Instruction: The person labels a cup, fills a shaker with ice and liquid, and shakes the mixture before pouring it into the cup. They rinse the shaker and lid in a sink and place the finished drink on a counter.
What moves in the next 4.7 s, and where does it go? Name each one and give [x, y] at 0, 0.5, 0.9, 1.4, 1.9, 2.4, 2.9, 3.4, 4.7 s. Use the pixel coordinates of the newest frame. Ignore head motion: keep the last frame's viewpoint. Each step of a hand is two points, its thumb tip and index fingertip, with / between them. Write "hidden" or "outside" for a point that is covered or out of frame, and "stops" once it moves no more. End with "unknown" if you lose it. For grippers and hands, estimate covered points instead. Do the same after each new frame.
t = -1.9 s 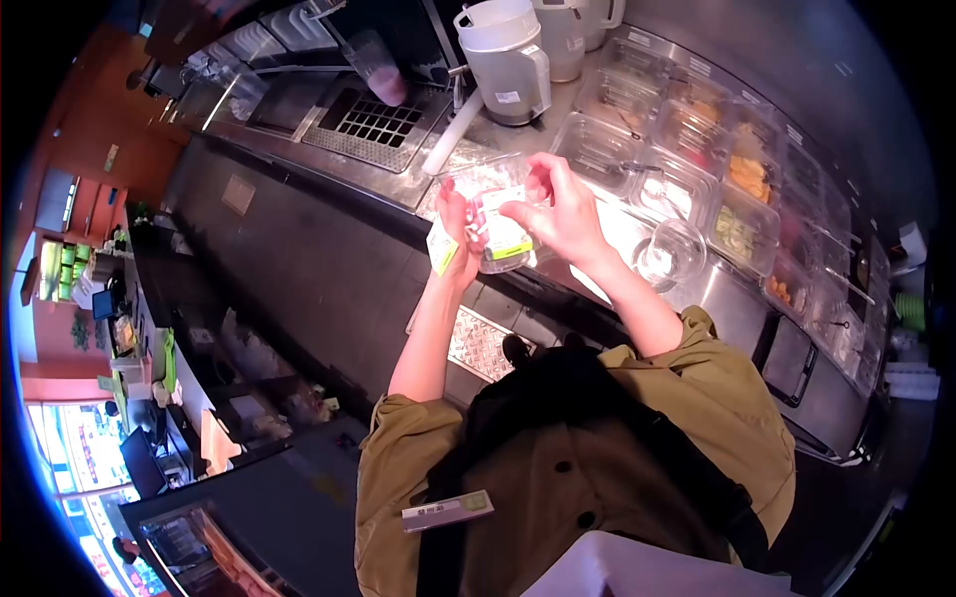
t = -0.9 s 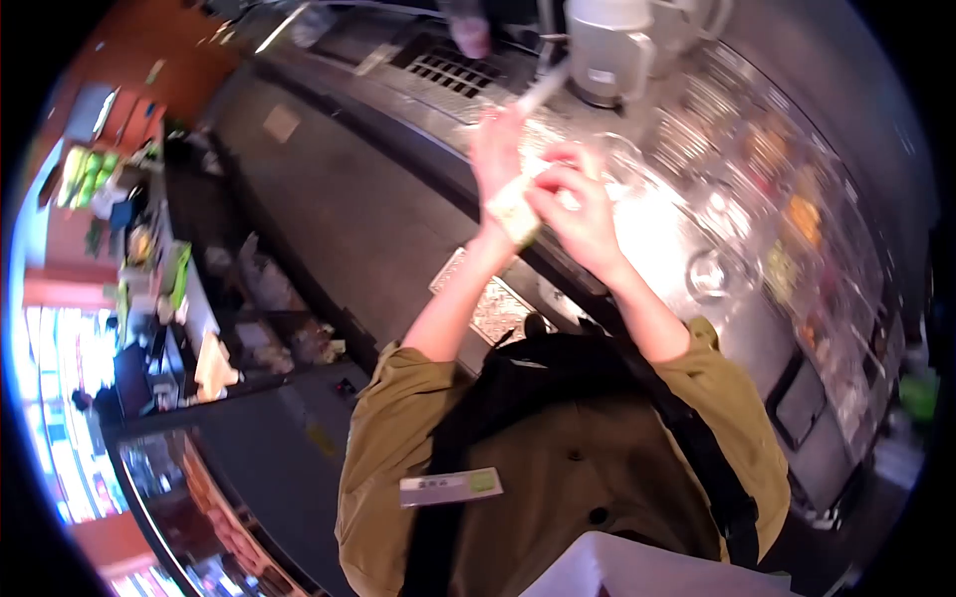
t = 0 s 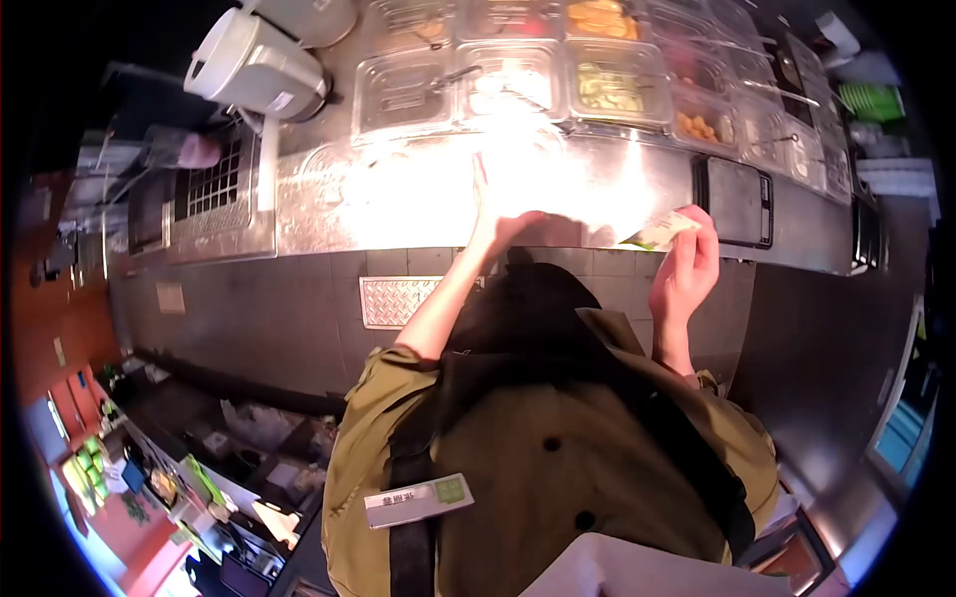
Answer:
clear plastic printed cup: [347, 185] [347, 185] [347, 185] [315, 182] [171, 336] [123, 323] [104, 270] [102, 253] [102, 253]
clear plastic printed cup: [520, 169] [479, 157] [472, 192] [433, 169] [253, 236] hidden hidden hidden hidden
white and green label: [657, 231] [514, 186] [484, 202] hidden hidden hidden hidden hidden hidden
clear measuring shaker body: [182, 148] [182, 148] [182, 148] [182, 148] [182, 148] [139, 188] [102, 249] stops
left hand: [532, 207]/[470, 159] [449, 175]/[450, 159] [484, 216]/[486, 195] [350, 196]/[308, 195] [175, 348]/[174, 337] [123, 321]/[126, 334] [109, 263]/[103, 282] [99, 269]/[98, 275] [88, 256]/[78, 243]
right hand: [678, 229]/[678, 222] [521, 163]/[526, 152] [479, 188]/[481, 119] [453, 198]/[481, 144] [152, 205]/[160, 147] [125, 211]/[110, 177] [94, 268]/[86, 242] [110, 252]/[106, 233] [188, 185]/[191, 179]

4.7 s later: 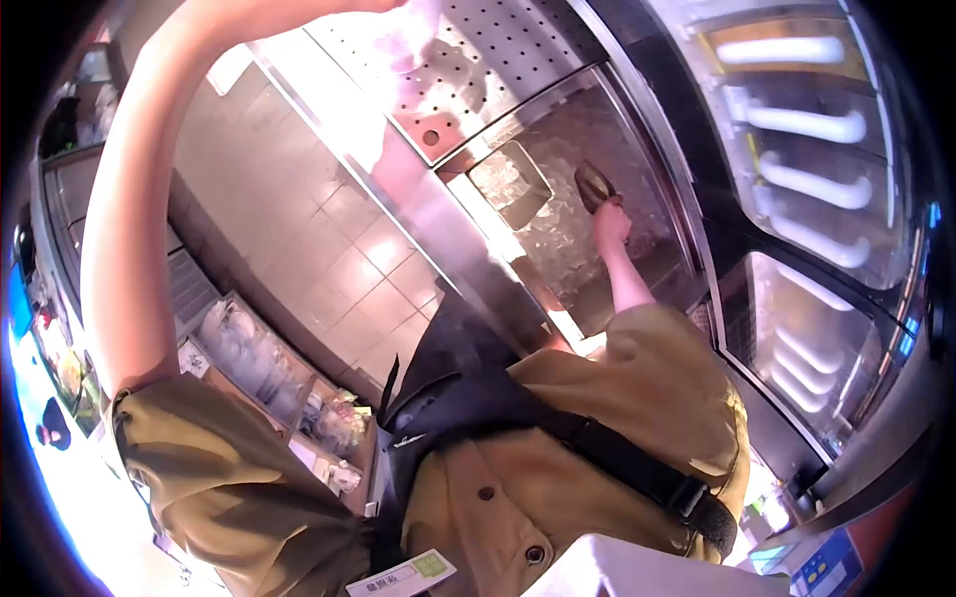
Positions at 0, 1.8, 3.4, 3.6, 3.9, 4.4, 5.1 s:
clear measuring shaker body: [408, 30] hidden hidden hidden outside outside outside
clear shaker strainer lid: [410, 4] [410, 4] [410, 4] [410, 4] [410, 4] [410, 4] outside
metal ice scoop: [595, 188] hidden hidden hidden [557, 174] hidden hidden

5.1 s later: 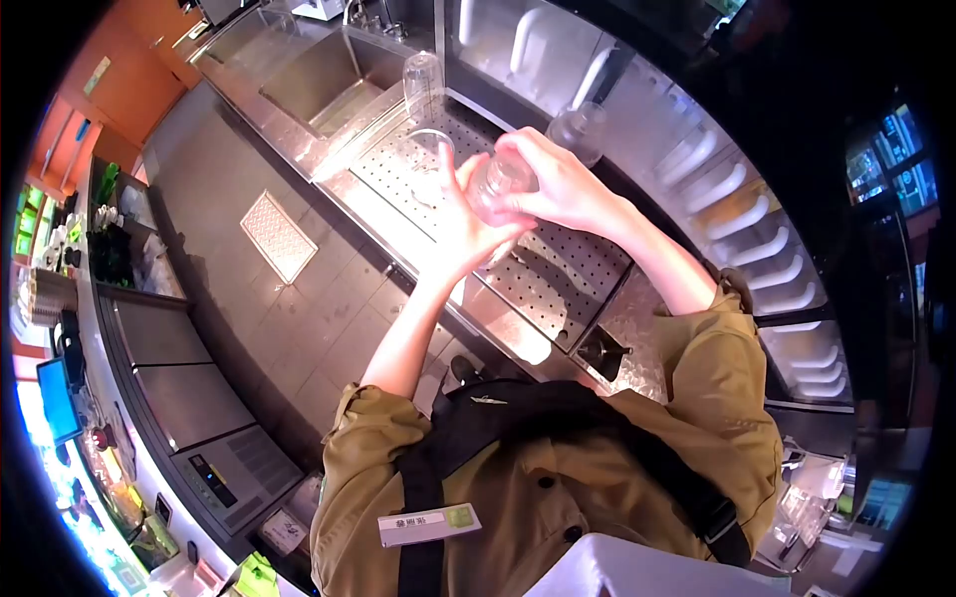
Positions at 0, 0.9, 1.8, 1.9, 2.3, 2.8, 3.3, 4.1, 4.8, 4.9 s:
clear measuring shaker body: [490, 213] [447, 284] [316, 394] [277, 428] [332, 418] [335, 370] [313, 365] [306, 381] [304, 329] [286, 378]
clear shaker strainer lid: [502, 185] [521, 398] [387, 461] [356, 489] [388, 454] [397, 432] [394, 411] [399, 492] [403, 450] [383, 528]
small clear shaker cap: [511, 169] [555, 435] [417, 500] [416, 496] [413, 479] [427, 464] [428, 440] [427, 526] [429, 482] [398, 559]
left hand: [534, 231]/[437, 150] [407, 256]/[425, 233] [267, 448]/[267, 377] [256, 440]/[260, 370] [246, 271]/[299, 221] [238, 240]/[307, 190] [241, 194]/[330, 151] [201, 315]/[276, 238] [228, 306]/[307, 269] [180, 313]/[246, 224]
right hand: [501, 201]/[504, 148] [549, 458]/[547, 429] [428, 541]/[440, 528] [414, 548]/[412, 543] outside [426, 563]/[400, 562] [426, 530]/[416, 527] [446, 500]/[429, 419] [449, 492]/[399, 442] [419, 500]/[395, 425]

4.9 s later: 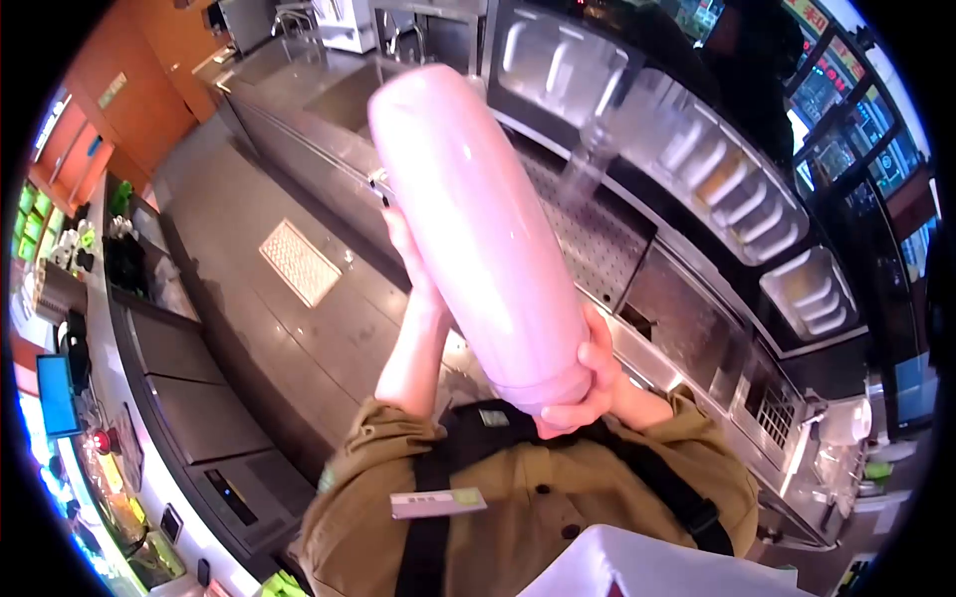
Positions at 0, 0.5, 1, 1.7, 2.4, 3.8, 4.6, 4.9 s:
clear measuring shaker body: [468, 224] [504, 212] [446, 216] [418, 71] [415, 121] [443, 141] [432, 136] [430, 130]
clear shaker strainer lid: [544, 379] [559, 375] [538, 375] [476, 168] [459, 110] [496, 109] [503, 135] [505, 133]
small clear shaker cap: [557, 419] [567, 411] [549, 412] [500, 203] [474, 111] hidden hidden hidden
left hand: [388, 149]/[428, 124] [407, 178]/[406, 117] [365, 136]/[393, 116] [355, 57]/[372, 48] [402, 169]/[365, 129] [447, 152]/[460, 105] [440, 148]/[474, 105] [438, 142]/[473, 99]
right hand: [574, 341]/[548, 274] [585, 308]/[562, 252] [533, 310]/[539, 245] [467, 268]/[470, 231] [469, 98]/[452, 95] [512, 92]/[501, 95] [523, 120]/[512, 130] [525, 120]/[520, 126]

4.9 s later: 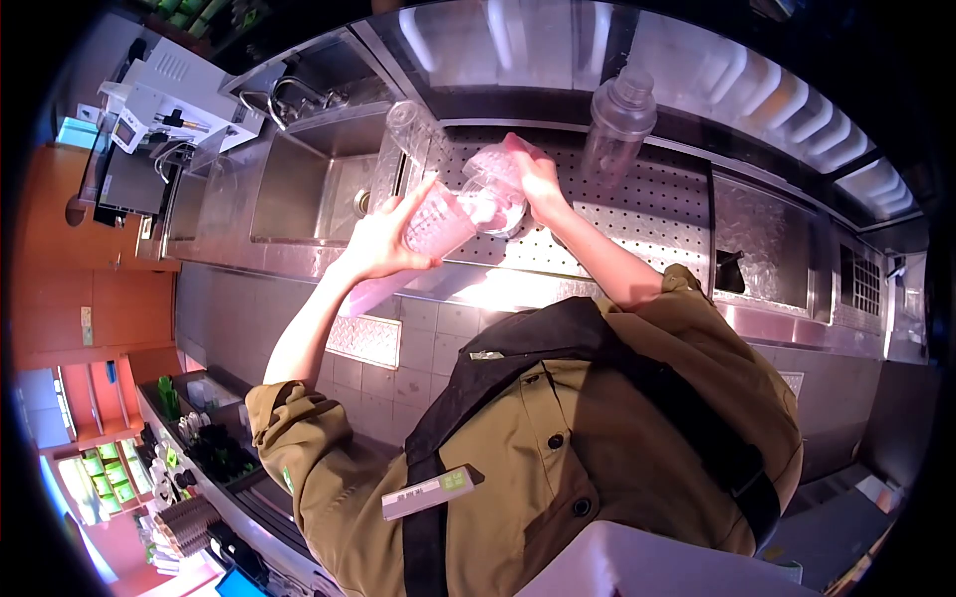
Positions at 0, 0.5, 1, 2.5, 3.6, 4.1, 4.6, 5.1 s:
clear plastic printed cup: [494, 209] [494, 209] [494, 209] [494, 209] [492, 208] [489, 211] [440, 237] [292, 240]
clear measuring shaker body: [409, 249] [408, 246] [413, 245] [413, 242] [407, 160] stops
clear shaker strainer lid: [494, 170] [495, 168] [496, 166] [495, 168] [495, 171] [495, 175] [437, 201] [278, 213]
left hand: [433, 265]/[431, 174] [431, 264]/[433, 171] [434, 261]/[436, 172] [431, 262]/[439, 173] [503, 240]/[422, 212] [521, 218]/[442, 212] [472, 247]/[388, 250] [314, 252]/[245, 256]
right hand: [510, 141]/[504, 143] [513, 136]/[508, 140] [512, 138]/[508, 139] [510, 143]/[506, 139] [506, 139]/[506, 140] [501, 152]/[499, 142] [440, 167]/[432, 173] [270, 185]/[274, 185]

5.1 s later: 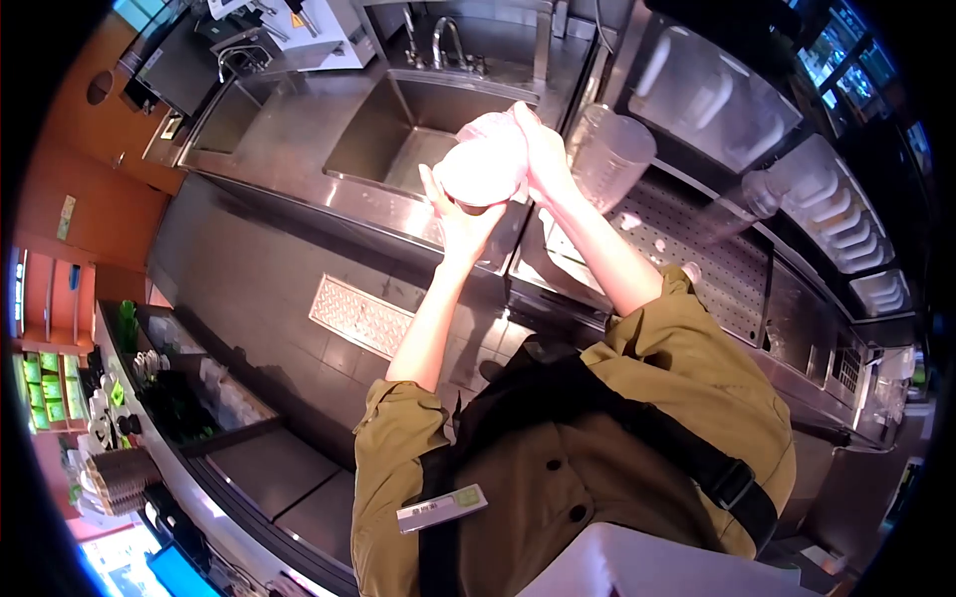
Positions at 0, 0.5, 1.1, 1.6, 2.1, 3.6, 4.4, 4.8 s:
clear plastic printed cup: [476, 179] [376, 93] [359, 80] [356, 79] [335, 64] [296, 86] [286, 90] [283, 91]
clear shaker strainer lid: [497, 142] [425, 49] [356, 58] [435, 66] hidden [455, 125] [452, 100] [460, 102]
left hand: [506, 203]/[411, 170] [398, 113]/[324, 90] [385, 86]/[320, 70] [371, 91]/[310, 79] [337, 82]/[272, 70] [304, 109]/[234, 100] [296, 114]/[220, 112] [293, 113]/[217, 115]
right hand: [521, 108]/[500, 110] [448, 18]/[432, 29] [352, 57]/[351, 41] [426, 59]/[434, 49] [447, 129]/[459, 116] [467, 111]/[463, 119] [465, 102]/[454, 96] [470, 105]/[454, 103]

